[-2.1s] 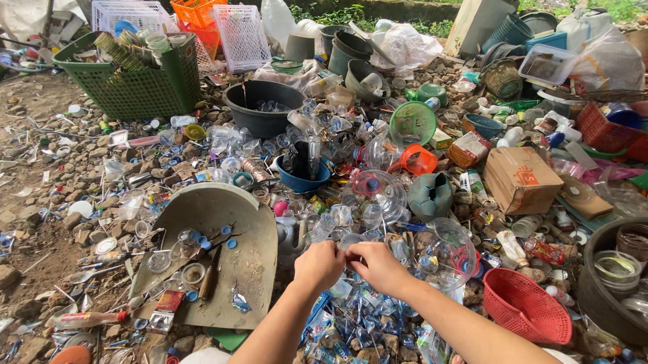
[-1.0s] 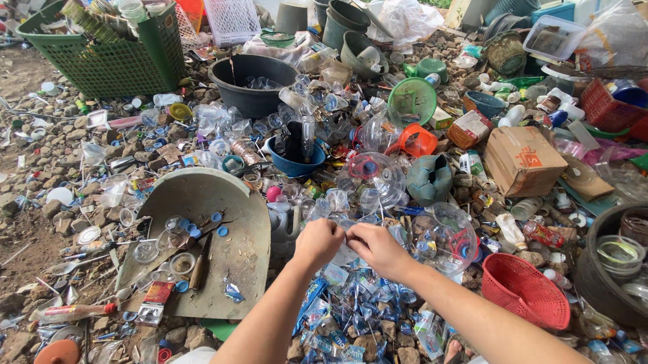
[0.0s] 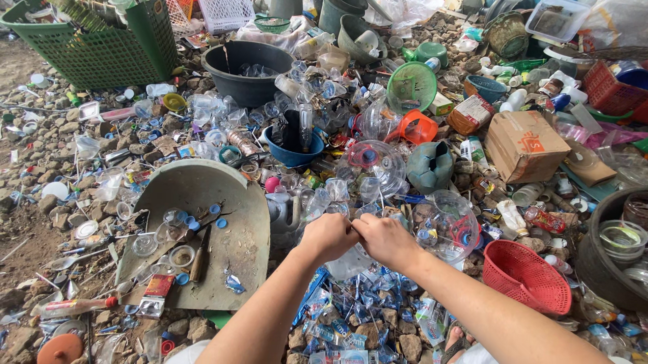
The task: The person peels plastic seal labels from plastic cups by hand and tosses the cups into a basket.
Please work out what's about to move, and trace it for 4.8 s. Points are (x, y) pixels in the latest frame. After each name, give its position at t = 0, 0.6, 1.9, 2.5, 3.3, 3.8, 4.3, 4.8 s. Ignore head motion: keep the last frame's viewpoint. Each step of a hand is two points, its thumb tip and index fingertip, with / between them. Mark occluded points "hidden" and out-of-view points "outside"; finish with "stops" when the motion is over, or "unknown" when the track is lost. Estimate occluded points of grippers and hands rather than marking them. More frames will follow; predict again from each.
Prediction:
clear plastic cup: (350, 259) (350, 254) (346, 198) (350, 215) (333, 210) (345, 221) (351, 229) (353, 233)
left hand: (355, 232)/(344, 236) (355, 230)/(346, 236) (361, 216)/(360, 239) (362, 231)/(358, 240) (336, 230)/(332, 246) (336, 222)/(327, 209) (350, 233)/(335, 224) (369, 260)/(356, 220)
right hand: (362, 232)/(356, 227) (360, 220)/(362, 221) (364, 216)/(368, 222) (368, 227)/(378, 230) (348, 227)/(352, 219) (356, 225)/(361, 227) (370, 227)/(375, 231) (365, 230)/(364, 239)

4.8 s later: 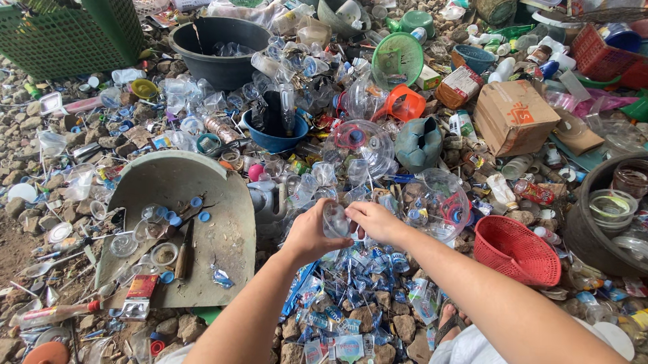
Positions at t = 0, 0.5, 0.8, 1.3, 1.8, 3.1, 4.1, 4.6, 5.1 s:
clear plastic cup: (335, 219) (313, 254) (291, 249) (296, 252) (297, 257) (341, 203) (357, 186) (350, 185) (352, 186)
thin plastic straw: hidden hidden hidden hidden hidden (372, 187) (385, 148) (364, 174) (368, 164)
left hand: (352, 247)/(337, 206) (323, 276)/(306, 239) (304, 268)/(284, 237) (308, 271)/(287, 237) (307, 278)/(292, 248) (356, 228)/(339, 188) (379, 208)/(358, 167) (373, 204)/(354, 163) (370, 210)/(352, 170)
right hand: (347, 215)/(347, 224) (335, 269)/(333, 268) (322, 254)/(321, 251) (325, 258)/(321, 258) (338, 293)/(335, 293) (375, 193)/(376, 158) (375, 156)/(374, 133) (356, 175)/(355, 173) (383, 145)/(381, 148)

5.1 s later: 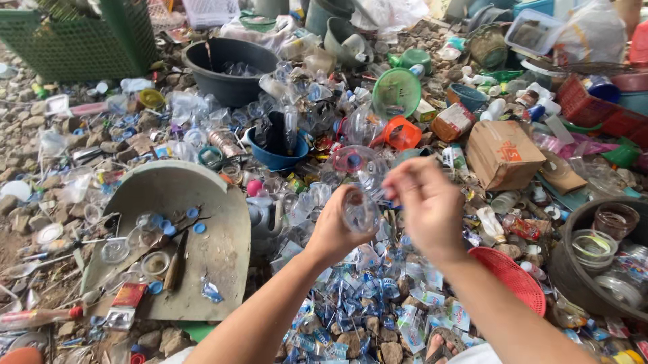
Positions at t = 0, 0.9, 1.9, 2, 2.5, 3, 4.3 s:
left hand: (375, 236)/(359, 196) (370, 231)/(356, 185) (349, 228)/(360, 204) (352, 223)/(359, 216) (355, 227)/(359, 218) (355, 210)/(354, 206) (356, 228)/(353, 224)
right hand: (394, 176)/(392, 179) (363, 207)/(356, 200) (368, 226)/(368, 219) (369, 228)/(368, 219) (370, 230)/(368, 222) (365, 221)/(364, 218) (363, 230)/(368, 223)

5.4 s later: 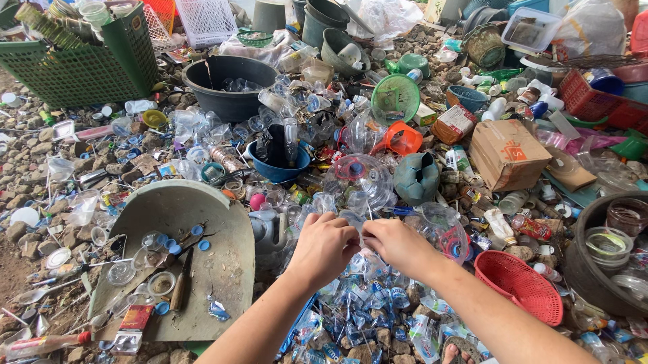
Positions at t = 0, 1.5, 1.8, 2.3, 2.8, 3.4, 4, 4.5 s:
clear plastic cup: (353, 229) (350, 253) (352, 253) (342, 272) (361, 248) (354, 222) (361, 261) (350, 268)
left hand: (358, 250)/(353, 246) (343, 223)/(341, 216) (352, 231)/(339, 234) (348, 249)/(344, 249) (347, 241)/(341, 243) (341, 223)/(335, 229) (357, 238)/(344, 247) (353, 240)/(347, 245)
right hand: (365, 242)/(366, 237) (356, 234)/(355, 221) (359, 234)/(358, 229) (354, 247)/(362, 246) (402, 216)/(403, 224) (372, 231)/(367, 219) (363, 236)/(359, 229) (356, 239)/(360, 238)

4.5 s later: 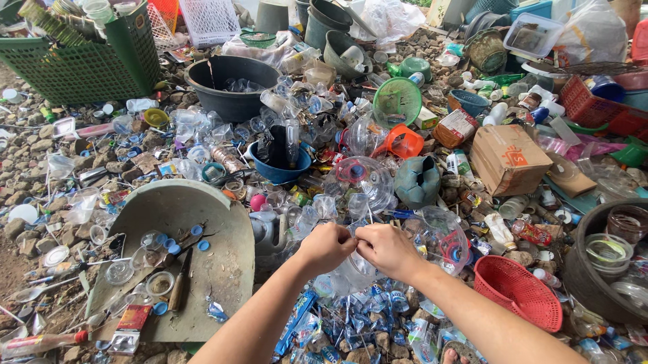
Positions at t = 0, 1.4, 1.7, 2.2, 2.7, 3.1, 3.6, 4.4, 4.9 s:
clear plastic cup: (351, 271) (246, 255) (44, 241) hidden hidden hidden hidden hidden hidden
left hand: (355, 243)/(348, 248) (228, 258)/(219, 263) (17, 264)/(39, 267) outside (148, 231)/(80, 234) (331, 240)/(295, 196) (340, 276)/(328, 231) (318, 284)/(318, 263) (323, 285)/(323, 270)
right hand: (358, 242)/(362, 241) (279, 275)/(270, 246) (159, 276)/(150, 227) (147, 310)/(117, 257) (311, 249)/(300, 205) (385, 248)/(384, 213) (399, 258)/(399, 237) (362, 247)/(361, 231) (364, 254)/(361, 244)

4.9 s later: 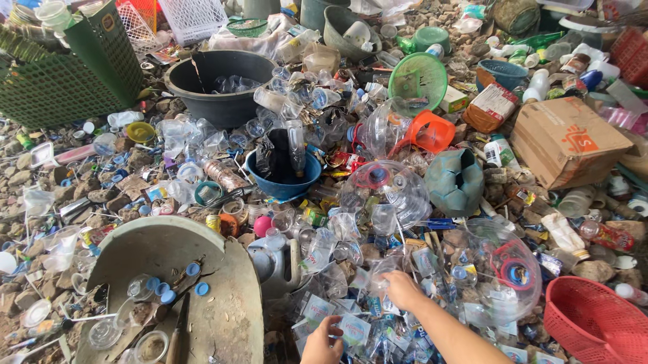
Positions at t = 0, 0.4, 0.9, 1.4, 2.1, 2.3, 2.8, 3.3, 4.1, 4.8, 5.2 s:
clear plastic cup: (384, 276) (347, 281) (272, 326) outside outside outside outside outside outside outside outside
left hand: (340, 341)/(339, 318) (347, 322)/(334, 306) (283, 340)/(275, 317) outside outside outside outside outside outside outside outside/(425, 363)
right hand: (389, 288)/(384, 274) (378, 307)/(363, 291) outside/(300, 346) outside outside outside outside outside outside (461, 339)/(456, 326) (447, 344)/(438, 334)

